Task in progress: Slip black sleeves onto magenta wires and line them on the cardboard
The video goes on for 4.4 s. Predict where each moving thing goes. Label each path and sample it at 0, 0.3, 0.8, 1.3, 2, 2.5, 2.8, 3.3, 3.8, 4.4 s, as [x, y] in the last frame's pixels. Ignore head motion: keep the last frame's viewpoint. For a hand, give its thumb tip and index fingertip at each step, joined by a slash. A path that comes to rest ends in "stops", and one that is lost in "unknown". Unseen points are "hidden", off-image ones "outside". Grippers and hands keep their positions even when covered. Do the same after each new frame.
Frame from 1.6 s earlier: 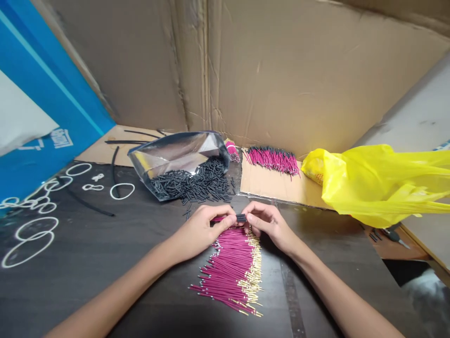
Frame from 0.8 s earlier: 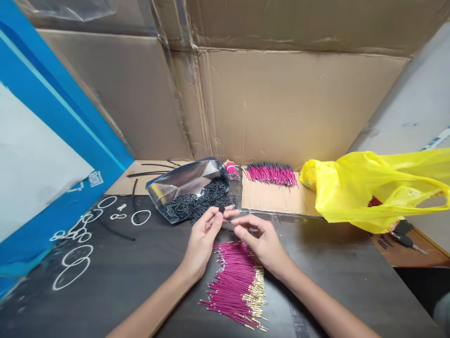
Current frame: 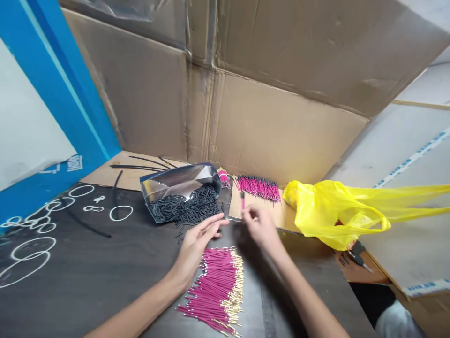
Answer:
bunch of magenta wires with black sleeves: [243, 201] [264, 186] hidden hidden hidden hidden hidden hidden hidden hidden
left hand: [221, 221]/[224, 215] [216, 225]/[221, 222] [209, 225]/[217, 222] [222, 247]/[223, 249] [227, 253]/[224, 258] [230, 253]/[227, 259] [231, 254]/[229, 260] [229, 251]/[228, 260] [229, 249]/[229, 257] [231, 250]/[233, 258]
right hand: [243, 211]/[241, 220] [264, 188]/[266, 189] [248, 207]/[250, 211] [245, 251]/[238, 250] [238, 254]/[238, 257] [240, 252]/[239, 259] [239, 253]/[238, 257] [236, 255]/[236, 258] [237, 253]/[235, 257] [239, 253]/[237, 250]

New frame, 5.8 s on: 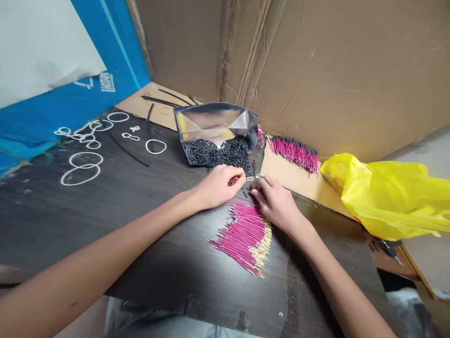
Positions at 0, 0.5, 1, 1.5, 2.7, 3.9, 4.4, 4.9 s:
small bunch of magenta wires: [238, 179] [236, 179] [242, 191] [247, 201] [245, 201] [249, 205] [246, 202] [248, 198]
small bunch of black sleeves: hidden hidden [273, 206] [269, 206] [266, 207] [264, 211] [264, 209] [263, 202]
left hand: [245, 180]/[244, 189] [244, 179]/[243, 188] [254, 193]/[248, 202] [258, 205]/[248, 214] [252, 206]/[245, 214] [261, 212]/[252, 221] [261, 212]/[253, 222] [261, 204]/[251, 212]
right hand: [254, 190]/[254, 192] [249, 190]/[249, 190] [273, 205]/[279, 207] [269, 214]/[270, 204] [267, 214]/[266, 209] [269, 216]/[272, 217] [266, 212]/[268, 214] [274, 204]/[266, 209]

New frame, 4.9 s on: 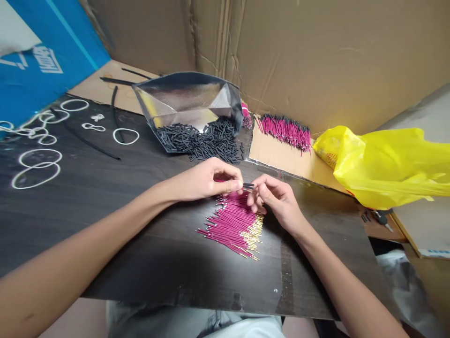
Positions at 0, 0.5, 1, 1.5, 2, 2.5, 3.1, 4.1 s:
small bunch of magenta wires: [231, 183] [206, 148] [220, 167] [224, 171] [223, 171] [223, 171] [223, 175] [232, 174]
small bunch of black sleeves: [247, 186] hidden hidden hidden hidden hidden hidden [245, 175]
single black sleeve: hidden hidden [250, 172] [245, 173] [244, 176] [243, 176] [241, 181] [246, 172]
left hand: [245, 188]/[236, 198] [220, 148]/[218, 157] [235, 171]/[228, 181] [239, 174]/[231, 183] [239, 175]/[231, 184] [238, 175]/[231, 185] [238, 179]/[232, 187] [246, 179]/[236, 188]
right hand: [259, 187]/[252, 194] [230, 173]/[228, 174] [252, 177]/[251, 178] [249, 178]/[249, 174] [248, 178]/[248, 174] [249, 178]/[248, 174] [244, 182]/[249, 172] [251, 173]/[249, 170]

